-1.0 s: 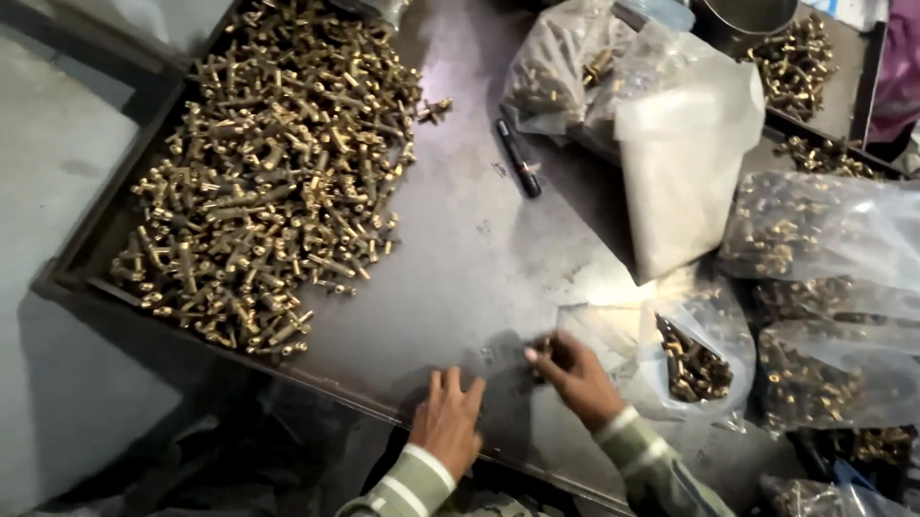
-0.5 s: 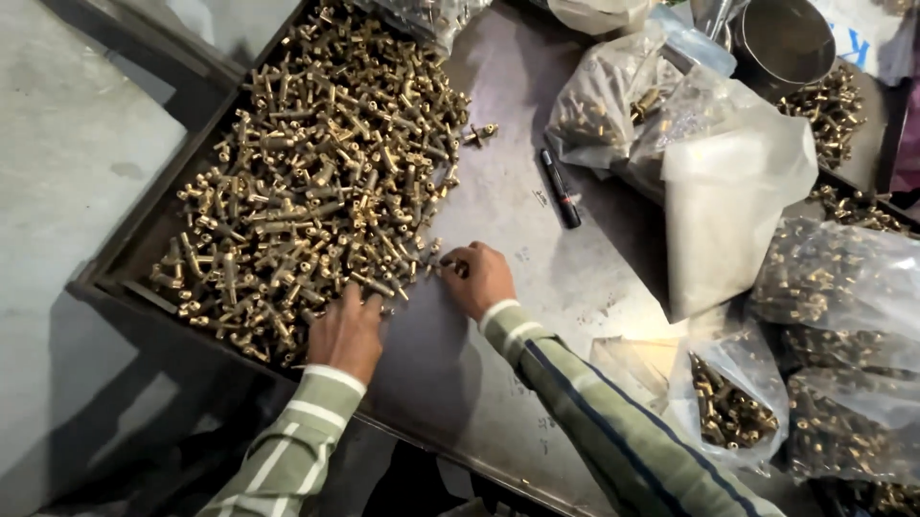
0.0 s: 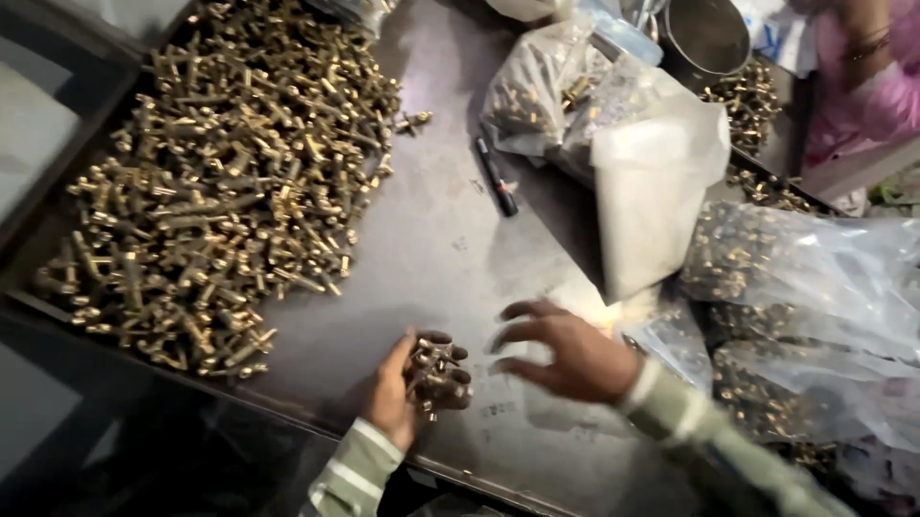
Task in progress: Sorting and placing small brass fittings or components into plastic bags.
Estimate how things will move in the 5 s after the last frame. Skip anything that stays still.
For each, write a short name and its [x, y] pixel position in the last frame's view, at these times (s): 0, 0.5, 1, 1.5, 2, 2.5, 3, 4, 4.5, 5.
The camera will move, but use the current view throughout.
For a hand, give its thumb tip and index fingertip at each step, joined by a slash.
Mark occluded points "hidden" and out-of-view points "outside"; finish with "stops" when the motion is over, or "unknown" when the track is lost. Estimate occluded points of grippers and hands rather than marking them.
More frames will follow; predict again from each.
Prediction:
handful of brass fittings: [433, 371] [667, 369] hidden hidden hidden hidden hidden hidden hidden hidden
handful of brass fittings: hidden hidden hidden [399, 290] [355, 298] [392, 347] [511, 353] hidden hidden hidden
handful of brass fittings: hidden hidden hidden hidden hidden hidden hidden [305, 321] [301, 316] [335, 366]
small bunch of brass fittings: hidden hidden hidden hidden [442, 330] [491, 340] hidden hidden hidden hidden
left hand: [406, 333]/[442, 342] [621, 331]/[641, 336] [306, 233]/[254, 200] [401, 288]/[394, 271] [379, 281]/[369, 292] [411, 320]/[416, 333] [506, 329]/[524, 327] [338, 315]/[319, 303] [324, 298]/[321, 285] [296, 335]/[345, 335]
right hand: [514, 368]/[510, 348] [689, 352]/[639, 318] [528, 313]/[521, 293] [478, 286]/[481, 275] [445, 350]/[444, 309] [490, 348]/[492, 335] [675, 368]/[669, 326] [426, 361]/[415, 338] [443, 356]/[424, 326] [389, 351]/[389, 322]

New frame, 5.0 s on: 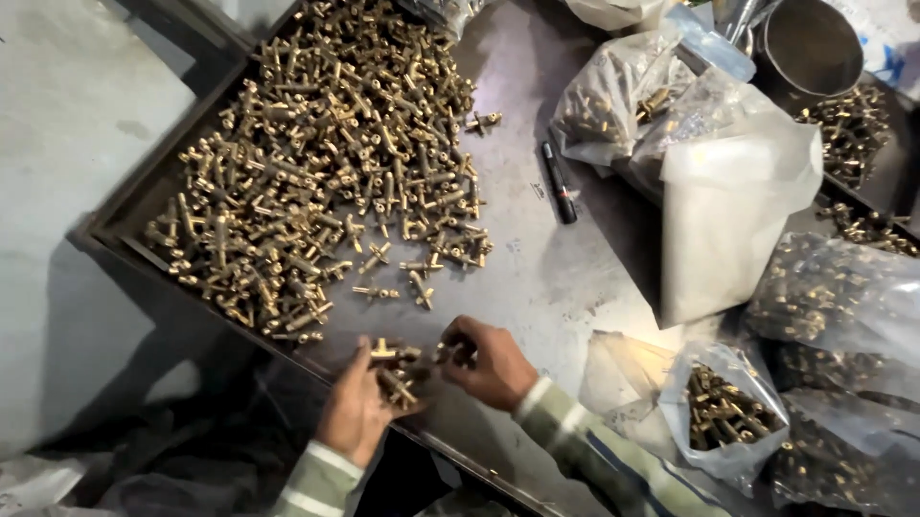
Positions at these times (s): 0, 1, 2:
small bunch of brass fittings: hidden [581, 340] [532, 274]
left hand: [363, 342]/[406, 348] [440, 322]/[429, 314] [424, 304]/[423, 294]
right hand: [446, 371]/[449, 342] [560, 342]/[560, 329] [519, 279]/[522, 271]

